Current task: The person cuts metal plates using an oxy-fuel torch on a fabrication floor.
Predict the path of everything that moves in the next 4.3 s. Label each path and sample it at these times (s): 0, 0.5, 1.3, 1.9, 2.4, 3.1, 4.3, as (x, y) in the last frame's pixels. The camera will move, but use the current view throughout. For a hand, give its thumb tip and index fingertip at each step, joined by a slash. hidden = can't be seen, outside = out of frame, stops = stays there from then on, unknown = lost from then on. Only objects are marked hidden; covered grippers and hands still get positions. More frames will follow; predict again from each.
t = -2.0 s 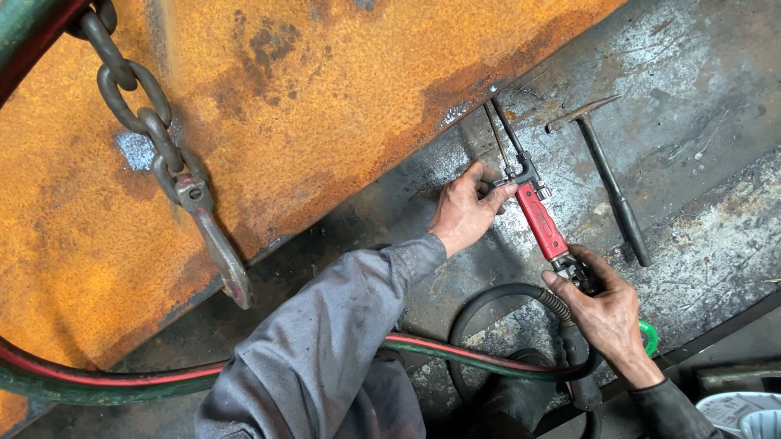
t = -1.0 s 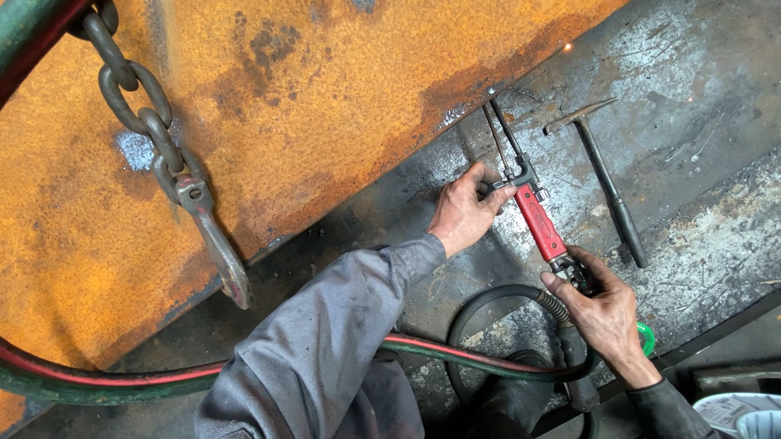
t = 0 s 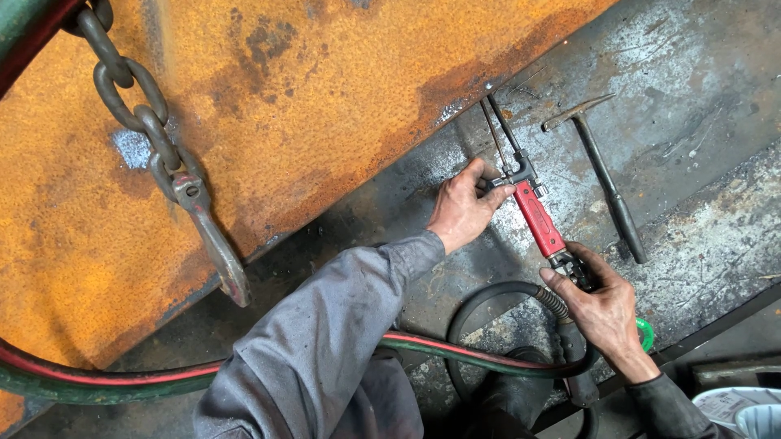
left hand: (510, 190)/(495, 183) (510, 190)/(494, 183) (506, 188)/(493, 182) (505, 184)/(491, 184) (503, 183)/(492, 186) (501, 181)/(489, 185) (496, 176)/(486, 182)

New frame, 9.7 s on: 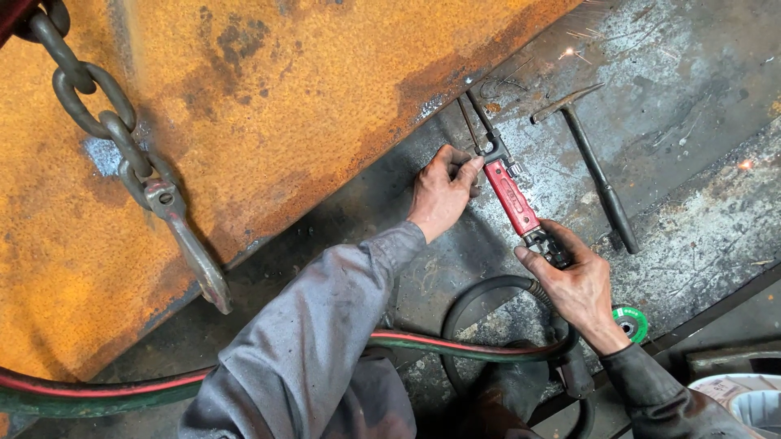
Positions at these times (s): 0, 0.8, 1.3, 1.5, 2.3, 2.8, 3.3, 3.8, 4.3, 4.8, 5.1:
red-handled oxy-fuel cutting torch: (504, 185) (503, 181) (502, 181) (502, 181) (502, 192) (508, 201) (502, 193) (502, 186) (503, 192) (486, 184) (491, 186)
left hand: (479, 160)/(471, 165) (478, 156)/(469, 164) (478, 156)/(469, 162) (476, 157)/(469, 160) (478, 168)/(467, 172) (482, 179)/(470, 178) (475, 172)/(465, 169) (470, 165)/(459, 162) (471, 170)/(461, 166) (457, 174)/(446, 169) (464, 179)/(451, 172)
right hand: (521, 255)/(544, 224) (519, 250)/(541, 221) (519, 249)/(541, 220) (519, 250)/(542, 220) (517, 263)/(541, 232) (523, 273)/(547, 241) (523, 261)/(544, 227) (526, 255)/(543, 220) (537, 255)/(548, 220) (600, 211)/(612, 192) (605, 199)/(617, 199)

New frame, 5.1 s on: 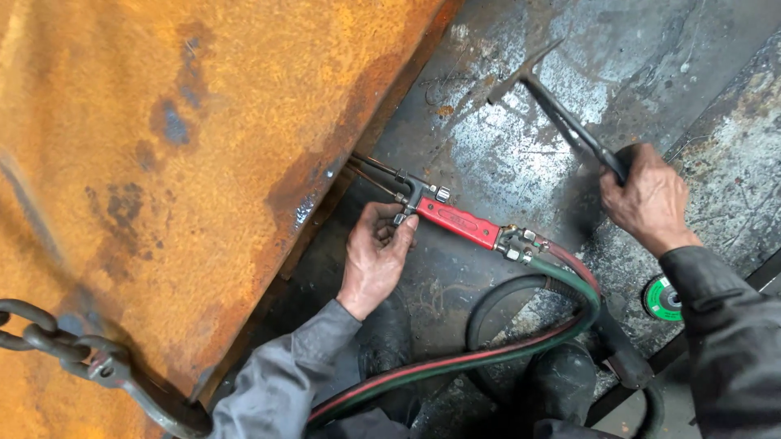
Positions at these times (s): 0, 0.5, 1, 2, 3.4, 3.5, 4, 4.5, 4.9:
red-handled oxy-fuel cutting torch: (447, 217) (448, 211) (447, 215) (440, 228) (447, 193) (446, 191) stops
metal chipping hammer: (583, 135) (443, 70) (439, 51) (509, 154) (525, 185) stops
left hand: (414, 221)/(402, 214) (415, 215)/(406, 209) (411, 219)/(402, 214) (409, 232)/(397, 225) (406, 177)/(406, 171) (405, 176)/(405, 171) (404, 170)/(404, 166) stops
right hand: (611, 170)/(628, 164) (451, 85)/(458, 81) (439, 63)/(451, 59) (538, 179)/(553, 173) (478, 258)/(497, 217) (475, 256)/(495, 216) (474, 251)/(496, 214) (472, 254)/(491, 218) (471, 254)/(491, 219)

